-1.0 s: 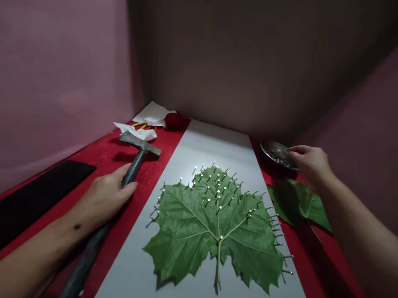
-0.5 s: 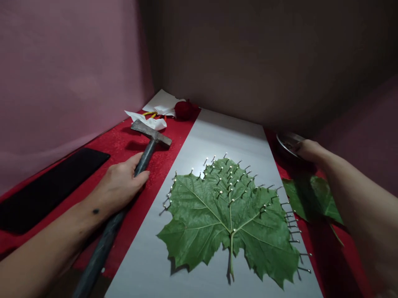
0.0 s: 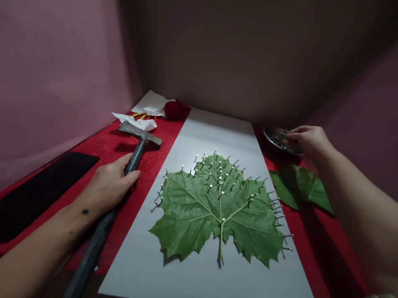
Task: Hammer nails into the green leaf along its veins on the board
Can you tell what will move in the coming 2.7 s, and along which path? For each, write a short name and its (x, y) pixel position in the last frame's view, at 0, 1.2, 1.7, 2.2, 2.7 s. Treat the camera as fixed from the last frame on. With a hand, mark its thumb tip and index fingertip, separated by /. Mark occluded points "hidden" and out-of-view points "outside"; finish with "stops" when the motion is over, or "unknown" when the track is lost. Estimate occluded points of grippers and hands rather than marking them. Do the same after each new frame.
small metal nail: hidden (283, 174) (280, 183) (271, 194) (267, 196)

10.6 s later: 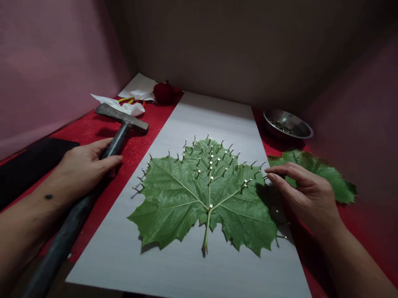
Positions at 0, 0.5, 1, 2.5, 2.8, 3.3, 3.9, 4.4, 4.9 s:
small metal nail: (266, 175) (266, 176) (266, 170) (241, 168) stops
right hand: (271, 177)/(266, 174) (270, 177)/(265, 172) (272, 175)/(267, 171) (243, 171)/(242, 171) stops

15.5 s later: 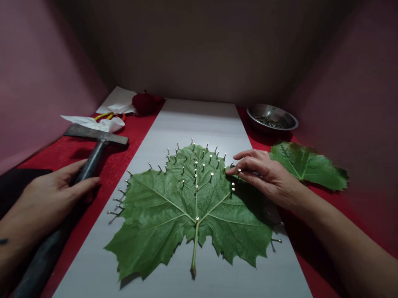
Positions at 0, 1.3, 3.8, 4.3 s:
hammer with dark handle: (85, 174) (85, 175) hidden (185, 195)
right hand: (240, 173)/(230, 173) (242, 168)/(238, 169) (230, 174)/(230, 178) (230, 173)/(228, 176)

